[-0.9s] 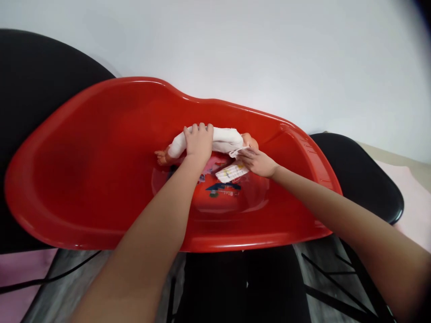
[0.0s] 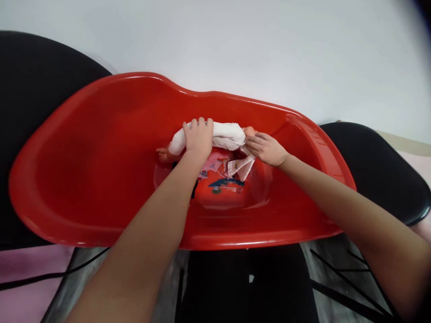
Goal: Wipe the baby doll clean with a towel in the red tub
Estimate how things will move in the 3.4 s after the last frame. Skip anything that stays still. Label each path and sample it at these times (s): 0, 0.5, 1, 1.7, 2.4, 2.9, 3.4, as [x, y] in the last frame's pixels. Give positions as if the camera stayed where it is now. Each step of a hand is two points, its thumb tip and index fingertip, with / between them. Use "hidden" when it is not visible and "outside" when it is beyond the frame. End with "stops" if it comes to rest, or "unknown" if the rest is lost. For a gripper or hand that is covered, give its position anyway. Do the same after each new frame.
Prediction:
small white patterned towel: [243, 164] [243, 164] [229, 169] [226, 172] [223, 170] [222, 169] [227, 162]
right hand: [250, 150]/[241, 148] [248, 150]/[242, 150] [232, 153]/[234, 153] [220, 162]/[213, 160] unknown

